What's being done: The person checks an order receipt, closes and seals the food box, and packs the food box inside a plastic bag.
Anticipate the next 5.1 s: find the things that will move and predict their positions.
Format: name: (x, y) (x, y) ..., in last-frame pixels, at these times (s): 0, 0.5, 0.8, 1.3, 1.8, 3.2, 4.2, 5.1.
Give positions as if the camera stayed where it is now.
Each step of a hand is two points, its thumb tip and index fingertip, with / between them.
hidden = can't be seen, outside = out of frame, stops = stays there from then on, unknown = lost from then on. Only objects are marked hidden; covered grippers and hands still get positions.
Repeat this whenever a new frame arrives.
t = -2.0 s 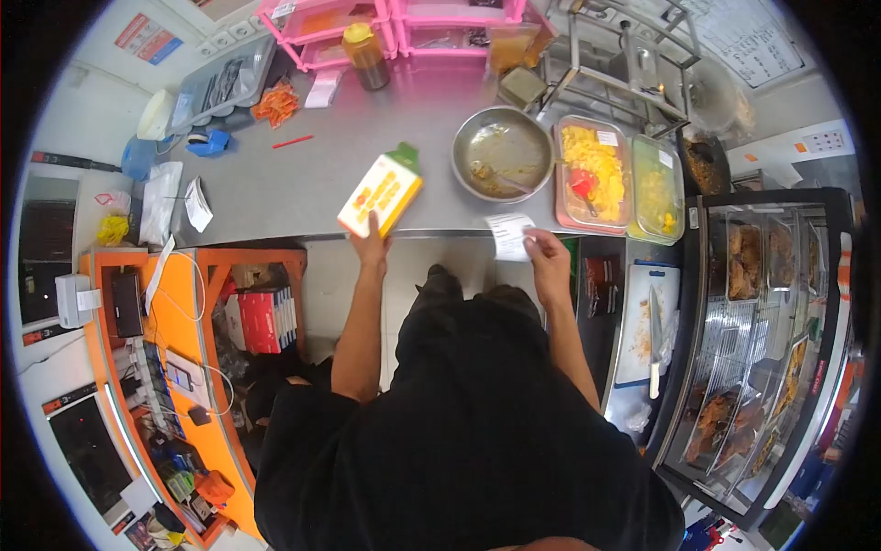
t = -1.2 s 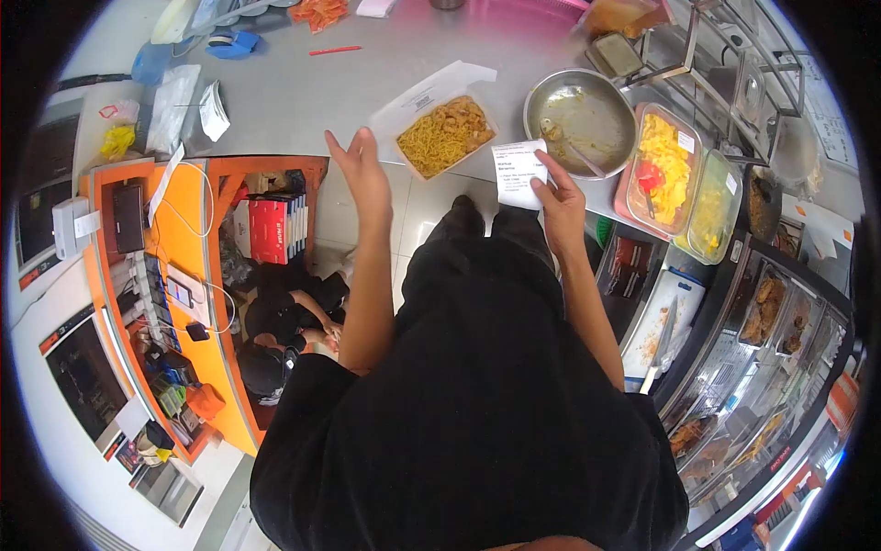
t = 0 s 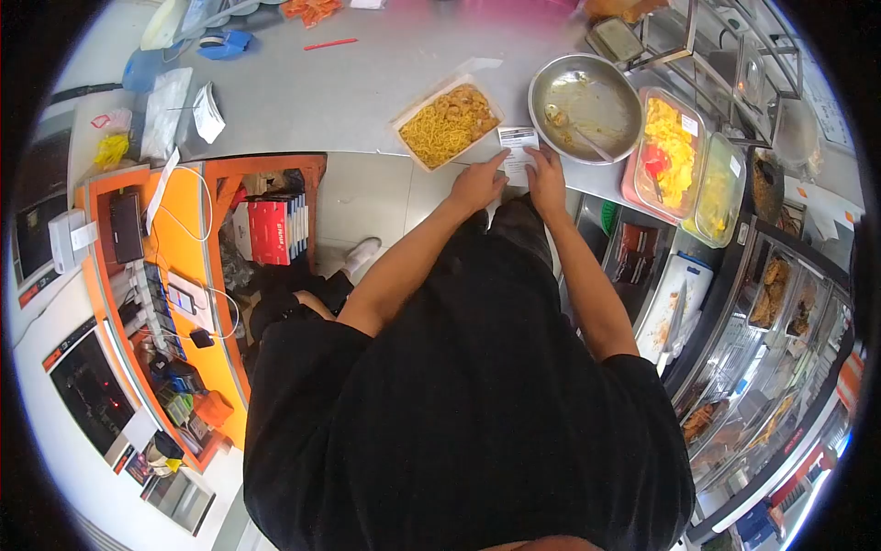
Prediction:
white paper order receipt: (518, 154) (520, 147) (521, 142) (520, 144) (522, 187) (180, 107) (200, 97) (199, 114)
left hand: (506, 180)/(507, 151) (510, 178)/(510, 141) (506, 179)/(510, 142) (500, 177)/(509, 142) (504, 181)/(485, 157) (177, 116)/(170, 112) (203, 108)/(195, 95) (184, 121)/(186, 119)
right hand: (530, 169)/(529, 148) (531, 185)/(530, 158) (524, 185)/(519, 161) (528, 175)/(530, 152) (523, 185)/(525, 169) (255, 67)/(268, 44) (278, 74)/(291, 48) (197, 108)/(207, 107)

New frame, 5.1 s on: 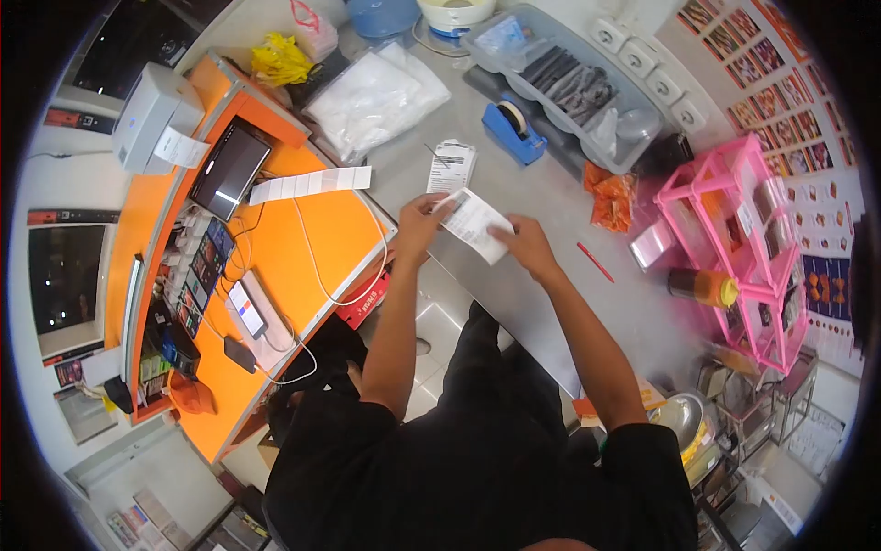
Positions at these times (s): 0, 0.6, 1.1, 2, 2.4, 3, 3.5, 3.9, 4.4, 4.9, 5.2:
white and yellow food box: (589, 409) (589, 409) (589, 409) (589, 409) (589, 409) (616, 398) (607, 393) (601, 361) stops
white paper order receipt: (476, 225) (450, 171) (540, 282) (459, 179) (449, 173) stops
left hand: (453, 208)/(448, 199) (430, 162)/(422, 161) (435, 230)/(429, 223) (431, 168)/(425, 172) (425, 170)/(412, 170) (603, 402)/(593, 377) (591, 410)/(585, 383) (600, 377)/(574, 352) (599, 372)/(574, 351) (588, 358)/(576, 354) (588, 357)/(576, 351)
right hand: (491, 230)/(493, 231) (461, 166)/(473, 160) (557, 291)/(554, 296) (477, 176)/(482, 180) (506, 173)/(501, 181) (661, 390)/(657, 385) (625, 394)/(641, 380) (620, 371)/(630, 357) (625, 367)/(632, 355) stops

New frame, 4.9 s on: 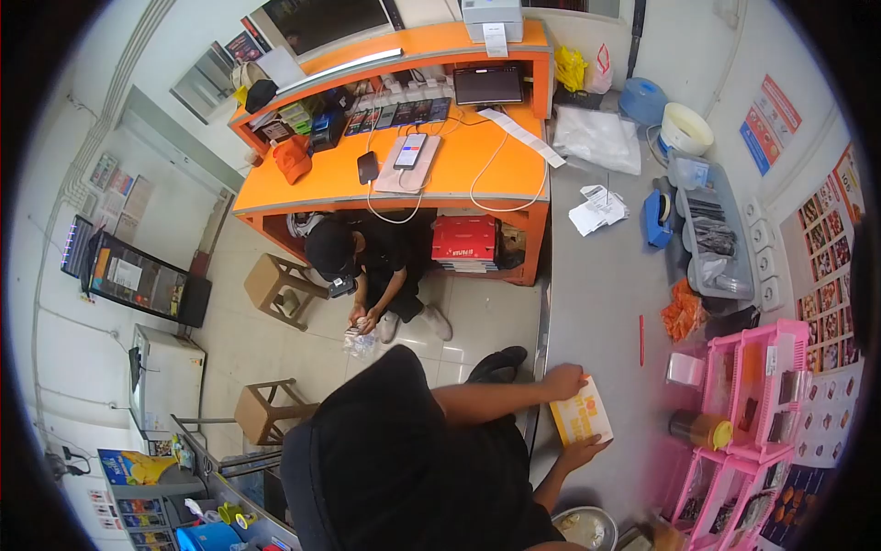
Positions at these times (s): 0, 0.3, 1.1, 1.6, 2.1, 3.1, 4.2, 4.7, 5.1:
left hand: (587, 386)/(579, 379) (586, 389)/(580, 380) (597, 393)/(604, 366) (570, 428)/(611, 406) (570, 437)/(608, 408) (571, 433)/(603, 403) (571, 435)/(610, 415) (577, 423)/(607, 418) (570, 414)/(596, 419)
right hand: (601, 435)/(611, 437) (600, 437)/(611, 437) (601, 419)/(628, 416) (579, 446)/(613, 405) (578, 442)/(609, 411) (581, 450)/(616, 424) (580, 447)/(612, 414) (587, 442)/(609, 419) (585, 447)/(603, 425)

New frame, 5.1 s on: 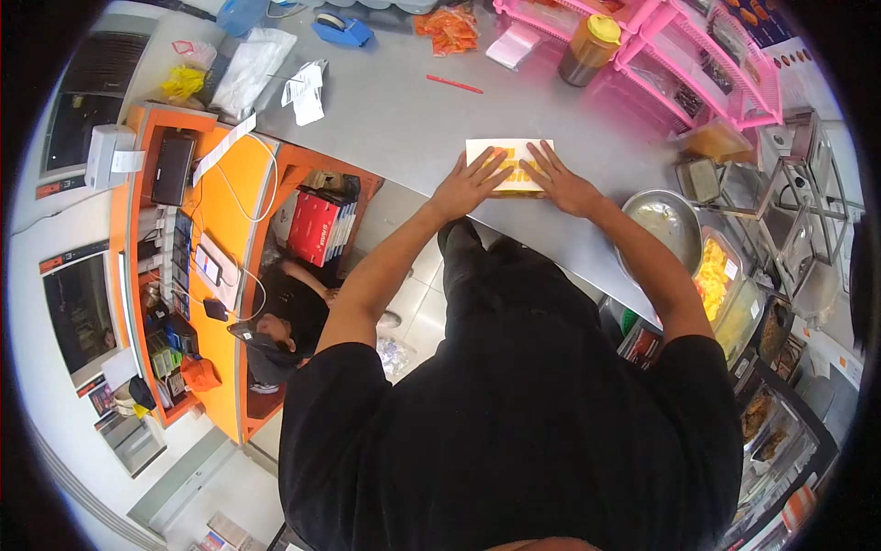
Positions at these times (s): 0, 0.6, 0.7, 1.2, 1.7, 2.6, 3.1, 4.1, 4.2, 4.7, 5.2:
white and yellow food box: (511, 167) (510, 164) (509, 165) (524, 154) (524, 158) (524, 158) (524, 158) (524, 147) stops
left hand: (494, 195)/(510, 167) (498, 193)/(506, 166) (499, 190)/(505, 162) (489, 179)/(486, 138) (341, 32)/(309, 12) (351, 33)/(346, 17) (448, 107)/(446, 79) (530, 179)/(538, 149) (530, 179)/(540, 151) (529, 177)/(539, 162) (527, 179)/(540, 163)
right hand: (543, 190)/(522, 162) (543, 193)/(543, 162) (549, 189)/(543, 161) (546, 146)/(545, 130) (348, 23)/(359, 24) (387, 32)/(396, 23) (471, 116)/(473, 119) (537, 172)/(546, 173) (536, 173)/(546, 174) (538, 175)/(550, 177) (537, 179)/(553, 179)

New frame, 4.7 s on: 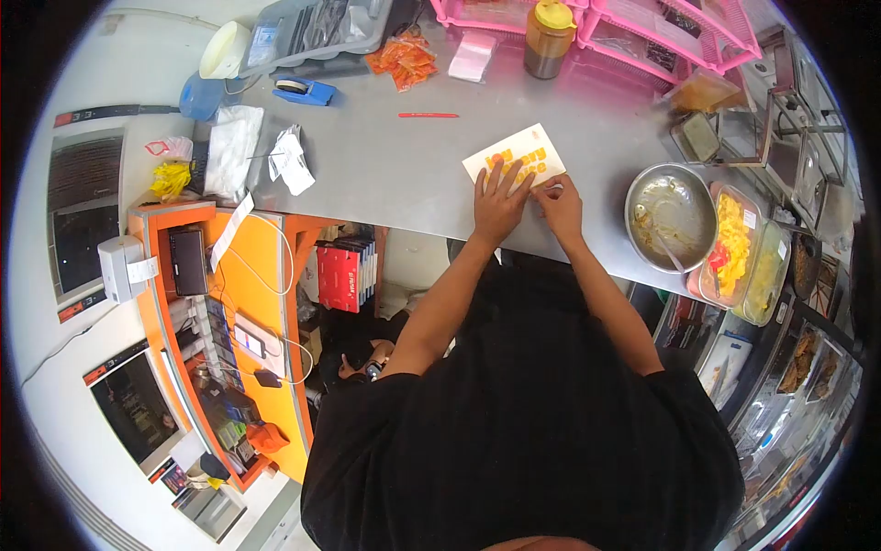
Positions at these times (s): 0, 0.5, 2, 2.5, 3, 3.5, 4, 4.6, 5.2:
white and yellow food box: (515, 161) (514, 161) (483, 162) stops
clear plastic bag: hidden hidden hidden (202, 161) (226, 157) (219, 155) (202, 147) (190, 162) (234, 179)
left hand: (526, 194)/(531, 177) (525, 196)/(533, 178) (235, 159)/(240, 160) (187, 157)/(188, 156) (191, 166)/(202, 167) (173, 144)/(170, 153) (149, 144)/(159, 149) (149, 110)/(153, 119) (205, 193)/(242, 174)
right hand: (534, 189)/(548, 187) (535, 192)/(551, 188) (407, 205)/(412, 207) (409, 197)/(415, 204) (406, 197)/(414, 201) (411, 200)/(413, 200) (412, 197)/(413, 199) (386, 200)/(391, 201) (277, 172)/(275, 183)

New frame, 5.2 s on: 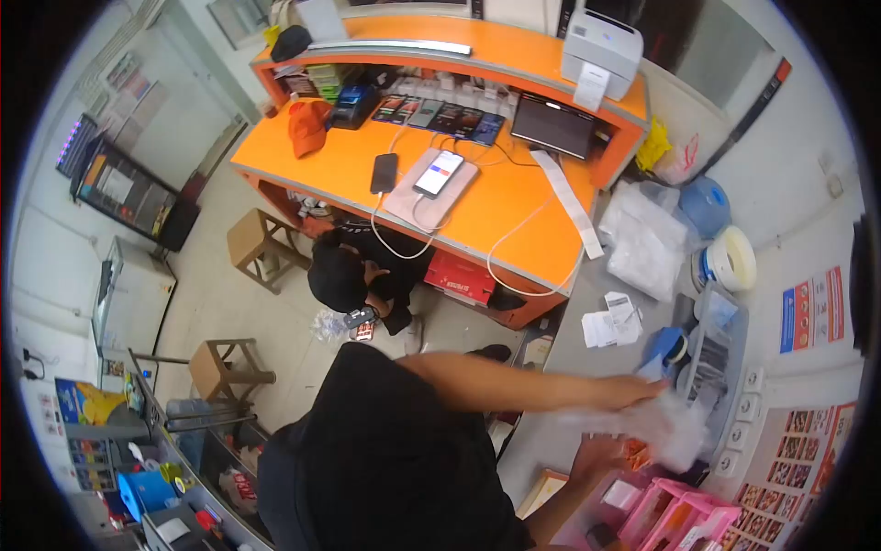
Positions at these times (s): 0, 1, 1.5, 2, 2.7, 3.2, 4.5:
clear plastic bag: (654, 424) (498, 425) (501, 419) (511, 416) (591, 358) (597, 328) (570, 261)
left hand: (667, 383)/(651, 416) (480, 379)/(472, 353) (496, 407)/(507, 415) (494, 407)/(498, 406) (554, 351)/(563, 349) (564, 311)/(561, 317) (563, 238)/(560, 239)
right hand: (630, 458)/(622, 413) (550, 453)/(557, 446) (465, 450)/(488, 433) (468, 455)/(481, 444) (546, 363)/(575, 346) (556, 335)/(587, 319) (578, 268)/(582, 271)

